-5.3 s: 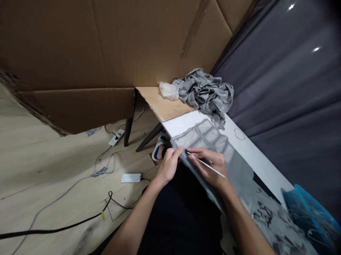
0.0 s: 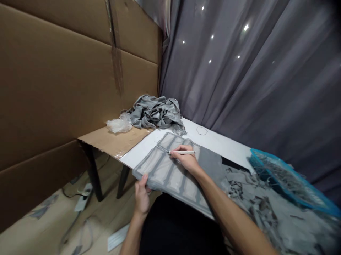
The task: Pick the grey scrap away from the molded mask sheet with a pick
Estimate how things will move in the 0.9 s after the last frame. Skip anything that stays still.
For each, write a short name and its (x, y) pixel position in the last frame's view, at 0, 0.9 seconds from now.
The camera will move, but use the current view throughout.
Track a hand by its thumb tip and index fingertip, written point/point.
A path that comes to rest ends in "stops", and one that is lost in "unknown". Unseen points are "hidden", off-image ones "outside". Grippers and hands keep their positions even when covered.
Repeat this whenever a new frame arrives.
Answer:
white pick tool: (182, 152) (210, 189)
right hand: (169, 153)/(171, 156) (194, 185)/(198, 190)

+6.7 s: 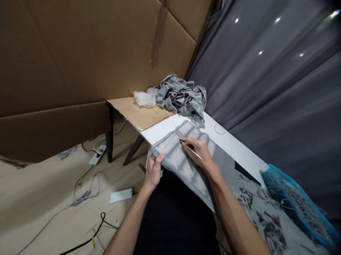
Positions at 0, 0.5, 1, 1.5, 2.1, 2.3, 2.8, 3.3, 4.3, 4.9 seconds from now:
white pick tool: (191, 150) (194, 145) (189, 140) (192, 137) (197, 137) (195, 141) (195, 144) stops
grey molded mask sheet: (192, 160) (192, 161) (194, 159) (197, 159) (196, 159) (201, 161) stops
left hand: (163, 152)/(165, 158) (163, 152)/(163, 159) (161, 152)/(161, 159) (165, 151)/(162, 161) (161, 151)/(152, 152) (168, 156)/(164, 153) (182, 157)/(184, 145) stops
right hand: (183, 144)/(179, 146) (185, 140)/(185, 145) (184, 138)/(184, 141) (186, 134)/(188, 141) (187, 133)/(188, 139) (184, 138)/(185, 143) (184, 143)/(186, 146) stops

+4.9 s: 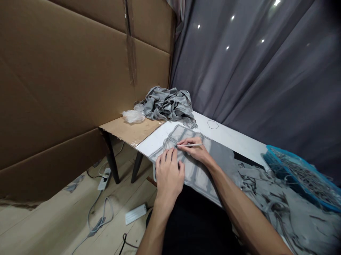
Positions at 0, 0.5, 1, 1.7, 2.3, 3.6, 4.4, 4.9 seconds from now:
white pick tool: (189, 145) (187, 148) (183, 151) (186, 144) (190, 142) (177, 139) (169, 152) (167, 147)
left hand: (178, 160)/(178, 149) (178, 160)/(178, 150) (178, 160)/(177, 150) (178, 160)/(178, 150) (177, 161)/(178, 150) (147, 156)/(133, 150) (147, 159)/(142, 153) (153, 156)/(148, 153)
right hand: (177, 147)/(181, 150) (177, 147)/(179, 151) (177, 147)/(177, 151) (178, 141)/(181, 146) (178, 140)/(181, 145) (165, 143)/(165, 142) (158, 159)/(160, 160) (161, 148)/(161, 150)

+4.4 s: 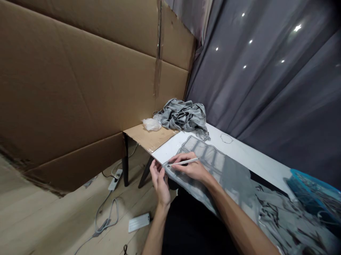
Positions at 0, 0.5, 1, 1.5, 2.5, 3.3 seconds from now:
white pick tool: (183, 162) (181, 157) (202, 150) (203, 157) (200, 155) (200, 155)
left hand: (162, 166)/(157, 159) (166, 164)/(161, 160) (162, 167)/(152, 162) (234, 218)/(249, 218) outside unknown
right hand: (172, 167)/(173, 169) (175, 157)/(175, 159) (193, 153)/(193, 156) (192, 157)/(192, 159) (192, 157)/(190, 157) (192, 157)/(190, 157)

